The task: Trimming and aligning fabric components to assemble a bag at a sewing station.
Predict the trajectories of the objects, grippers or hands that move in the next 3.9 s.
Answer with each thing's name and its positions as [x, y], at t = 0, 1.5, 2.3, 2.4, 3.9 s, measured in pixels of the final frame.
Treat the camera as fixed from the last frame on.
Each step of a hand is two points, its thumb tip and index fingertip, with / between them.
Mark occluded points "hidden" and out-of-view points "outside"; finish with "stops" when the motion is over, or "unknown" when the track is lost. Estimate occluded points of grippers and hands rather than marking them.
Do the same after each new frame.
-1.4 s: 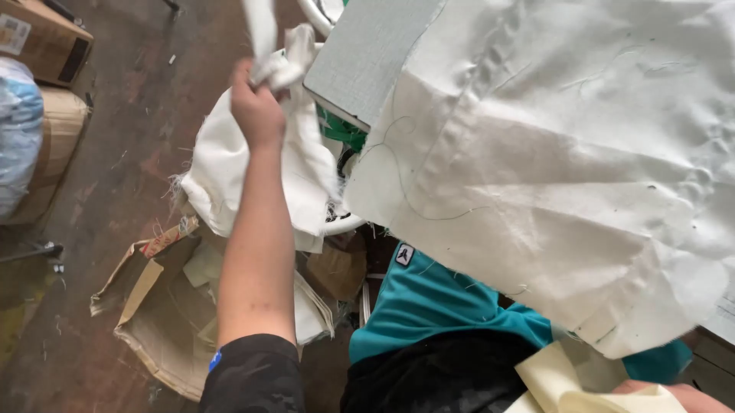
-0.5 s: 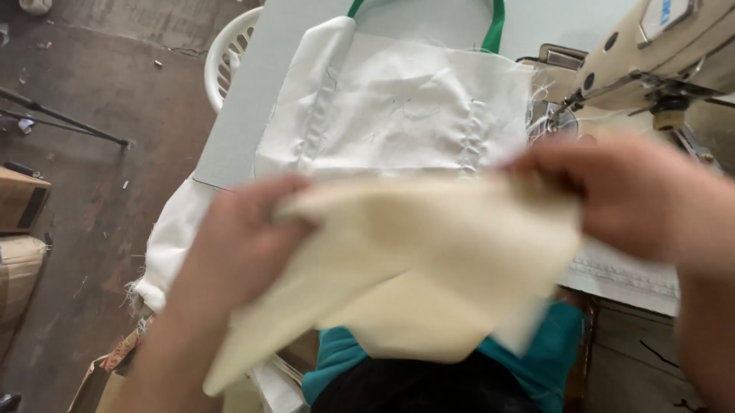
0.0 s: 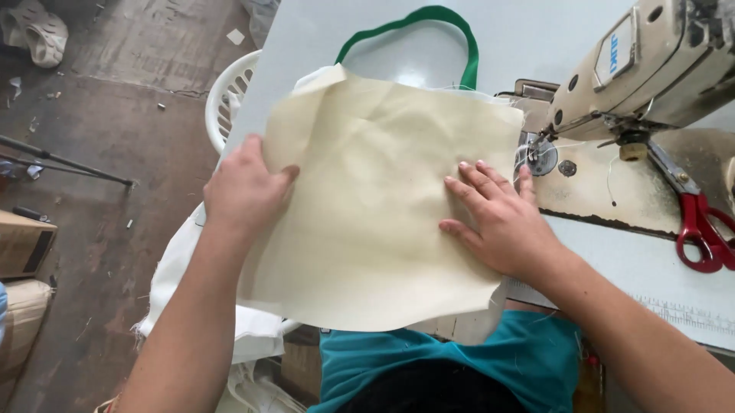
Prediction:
cream fabric panel: [379, 201] [377, 158] [400, 166] [398, 166] [394, 146]
white bag panel with green handle: [402, 83] hidden hidden hidden [452, 19]
left hand: [294, 163]/[269, 146] [282, 118]/[278, 84] [270, 125]/[263, 84] [269, 126]/[264, 85] [534, 150]/[537, 109]
right hand: [443, 222]/[448, 178] [517, 282]/[504, 252] [499, 278]/[497, 270] [496, 277]/[495, 270] [522, 232]/[525, 200]

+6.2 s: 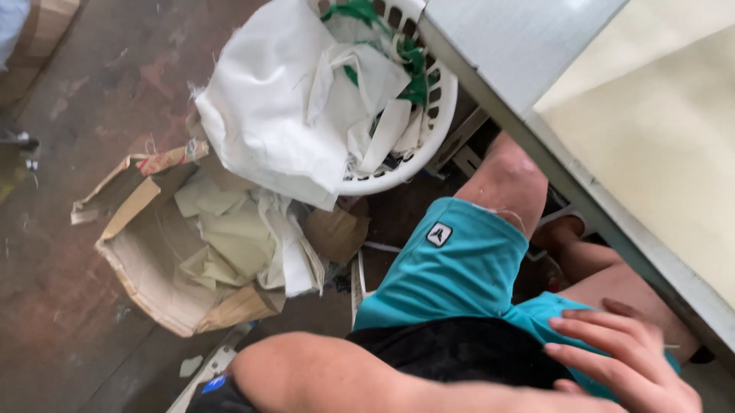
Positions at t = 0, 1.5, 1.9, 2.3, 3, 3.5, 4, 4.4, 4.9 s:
wide white fabric strip: [367, 98] [429, 203] [708, 313] [684, 343] [394, 183] outside [587, 380] [571, 309] [628, 343]
red-handled scissors: hidden outside outside [558, 373] hidden hidden hidden hidden hidden
frayed white and green offcut: hidden hidden [554, 358] [516, 382] [403, 146] hidden hidden hidden hidden
left hand: [521, 332]/[543, 316] [391, 194]/[410, 163] [589, 334]/[622, 280] [557, 371]/[584, 304] [376, 138]/[383, 56] [646, 311]/[646, 162] [568, 286]/[551, 292] [525, 281]/[492, 280] [637, 318]/[629, 313]
right hand: [566, 377]/[550, 351] outside unknown

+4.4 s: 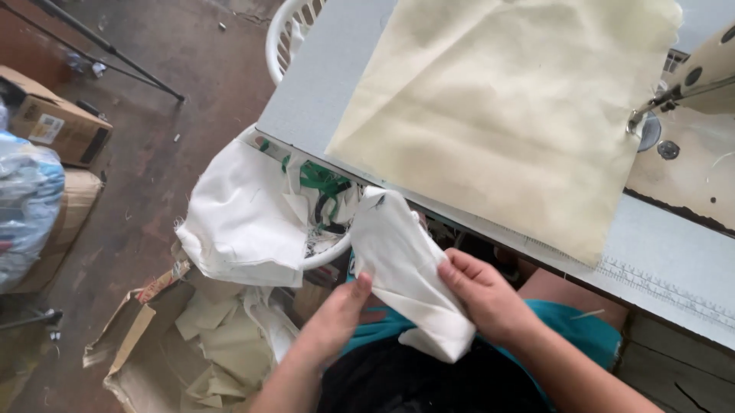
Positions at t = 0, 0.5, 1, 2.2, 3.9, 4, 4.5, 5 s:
wide white fabric strip: [408, 273] [410, 272] [476, 324] [472, 317] [482, 154] [482, 154] [482, 154] [473, 151]
red-handled scissors: hidden hidden outside outside [731, 356] [674, 374] [618, 357] outside
left hand: [362, 262]/[378, 280] [395, 252]/[395, 252] [424, 286]/[436, 290] [356, 264]/[378, 252] [531, 290]/[525, 304] [534, 289]/[527, 303] [501, 321]/[478, 286] [541, 119]/[536, 116]
right hand: [437, 267]/[429, 275] [437, 274]/[425, 261] [502, 284]/[500, 298] [607, 312]/[589, 315] outside outside outside/[694, 400] outside

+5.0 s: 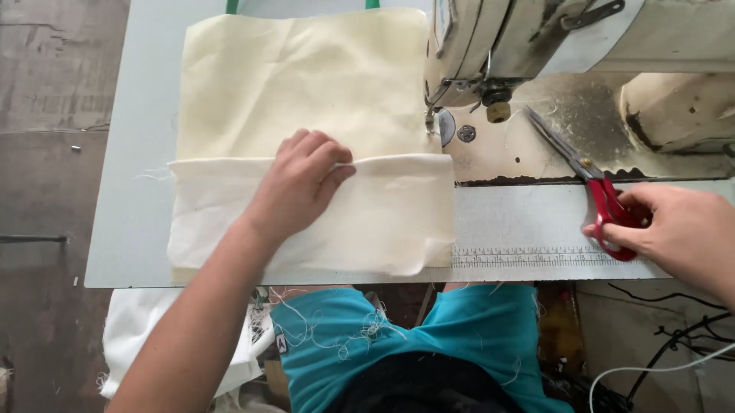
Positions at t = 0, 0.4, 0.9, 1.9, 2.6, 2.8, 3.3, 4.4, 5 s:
cream fabric panel: [308, 126] [308, 126] [308, 126] [308, 126] [308, 126] [308, 126] [308, 128] [304, 118] [308, 96]
white bag panel with green handle: [301, 11] [301, 11] hidden hidden hidden hidden [308, 1] outside hidden
wide white fabric strip: [312, 216] [301, 206] [309, 205] [310, 206] [310, 209] [308, 209] [308, 209] [300, 195] [302, 170]
left hand: [351, 166]/[346, 165] [419, 176]/[412, 164] [422, 157]/[435, 130] [422, 163]/[441, 124] [429, 166]/[436, 142] [428, 178]/[432, 167] [438, 207]/[434, 162] [440, 203]/[433, 155] [438, 193]/[427, 152]
right hand: [593, 230]/[624, 216] [449, 268]/[446, 225] [451, 238]/[448, 238] [448, 245]/[445, 230] [443, 241]/[444, 239] [439, 245]/[447, 232] [455, 167]/[452, 134] [442, 185]/[439, 139] [465, 187]/[458, 170]

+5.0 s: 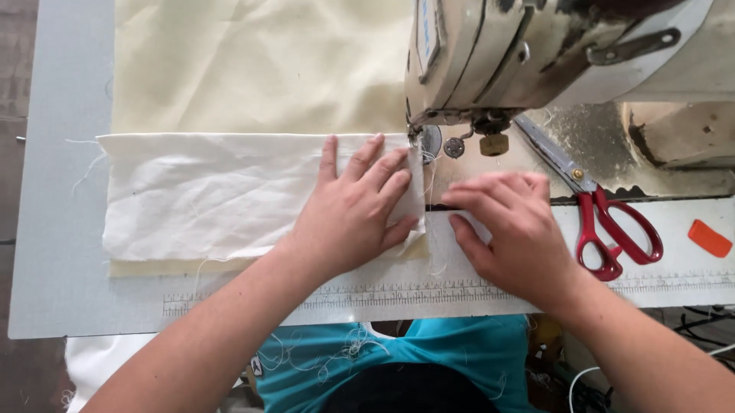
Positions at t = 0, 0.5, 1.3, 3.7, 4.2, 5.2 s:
cream fabric panel: [264, 109] [265, 117] [266, 104] [217, 142] [218, 188] [246, 184]
white bag panel with green handle: hidden hidden hidden outside [6, 58] outside
wide white fabric strip: [262, 197] [262, 201] [263, 198] [282, 213] [299, 237] [300, 243]
red-handled scissors: [588, 195] [588, 195] [588, 195] [591, 205] [593, 221] [405, 207]
left hand: [418, 222]/[406, 173] [423, 240]/[406, 171] [413, 240]/[406, 175] [210, 170]/[153, 145] [321, 43]/[274, 48] [103, 16]/[87, 18]
right hand: [448, 218]/[441, 200] [451, 241]/[425, 216] [443, 268]/[421, 250] [625, 248]/[626, 221] [604, 260]/[602, 261] [415, 258]/[444, 277]

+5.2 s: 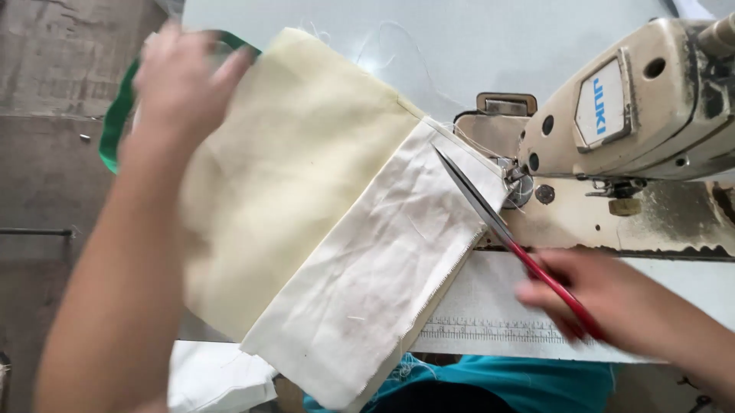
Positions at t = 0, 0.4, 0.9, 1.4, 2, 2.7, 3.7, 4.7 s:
cream fabric panel: [322, 201] [346, 281] [344, 260] [351, 291] [360, 286] [360, 285] [363, 289] [365, 267]
white bag panel with green handle: [126, 103] [176, 212] [204, 201] [211, 235] [214, 240] [211, 233] [214, 246] [226, 196]
wide white fabric strip: [379, 264] [434, 294] [434, 279] [440, 308] [447, 302] [445, 302] [454, 307] [464, 281]
red-handled scissors: [513, 244] [666, 257] [685, 243] stops
left hand: [247, 49]/[224, 48] [213, 297]/[184, 275] [201, 306]/[198, 296] [203, 329]/[187, 293] [223, 345]/[201, 296] [424, 390]/[404, 396] [505, 367]/[515, 344] [502, 258]/[500, 203]
right hand: [510, 292]/[538, 313] [654, 300]/[665, 284] [480, 366]/[462, 351] [486, 392]/[500, 406] [502, 383]/[485, 383] [509, 380]/[478, 382] [493, 385]/[475, 386] [510, 317]/[515, 279]

